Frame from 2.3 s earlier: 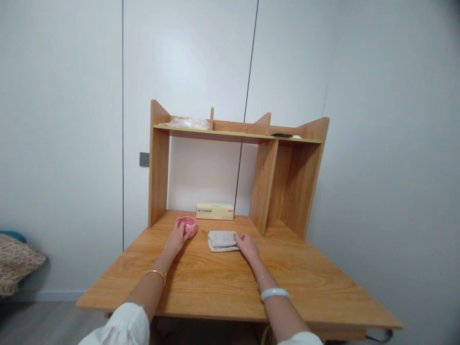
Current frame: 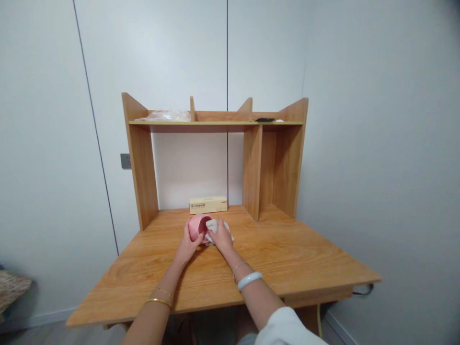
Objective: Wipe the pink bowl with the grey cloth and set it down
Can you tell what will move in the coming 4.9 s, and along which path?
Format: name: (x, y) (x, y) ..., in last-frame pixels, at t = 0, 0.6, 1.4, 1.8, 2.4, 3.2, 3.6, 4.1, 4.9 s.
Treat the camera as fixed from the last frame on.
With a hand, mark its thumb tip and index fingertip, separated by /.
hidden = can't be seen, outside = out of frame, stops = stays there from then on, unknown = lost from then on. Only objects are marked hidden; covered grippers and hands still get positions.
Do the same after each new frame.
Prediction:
left hand: (203, 234)/(192, 219) (205, 238)/(195, 219) (206, 240)/(199, 218) (209, 239)/(191, 218) (207, 239)/(196, 221) (209, 241)/(200, 219) (209, 241)/(195, 220) (205, 242)/(199, 229) (199, 234)/(195, 222)

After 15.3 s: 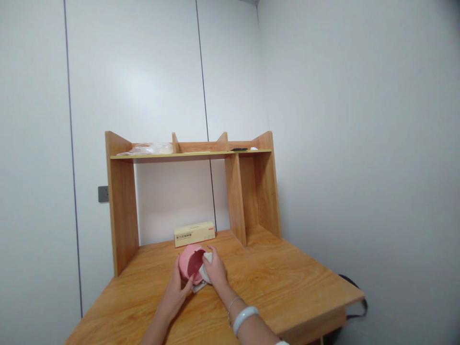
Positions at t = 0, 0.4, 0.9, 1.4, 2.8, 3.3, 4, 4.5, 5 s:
pink bowl: (192, 266) (192, 265) (190, 267) (191, 267) (168, 265) (188, 254) (211, 241) (228, 249) (229, 249)
grey cloth: (205, 268) (205, 266) (204, 265) (203, 266) (198, 277) (191, 283) (191, 283) (191, 283) (188, 279)
right hand: (205, 259)/(206, 250) (204, 258)/(210, 244) (202, 257)/(208, 242) (201, 258)/(205, 244) (192, 265)/(200, 252) unknown

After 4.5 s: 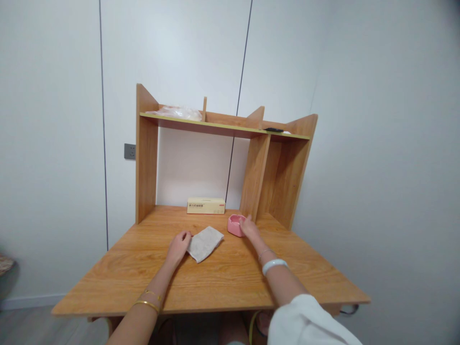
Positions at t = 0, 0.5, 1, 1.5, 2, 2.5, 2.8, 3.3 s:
grey cloth: (205, 243) (201, 241) (206, 243) (217, 234) (237, 250) (233, 250) (235, 251) (237, 250)
left hand: (189, 234)/(193, 240) (190, 232)/(196, 235) (194, 235)/(198, 239) (198, 243)/(201, 236) (207, 253)/(209, 247) (206, 245)/(209, 245) (200, 251)/(207, 251) (235, 266)/(236, 263)
right hand: (239, 219)/(242, 218) (202, 245)/(196, 241) (192, 267)/(200, 250) (230, 226)/(227, 226) (269, 244)/(264, 235) (263, 250)/(260, 251) unknown

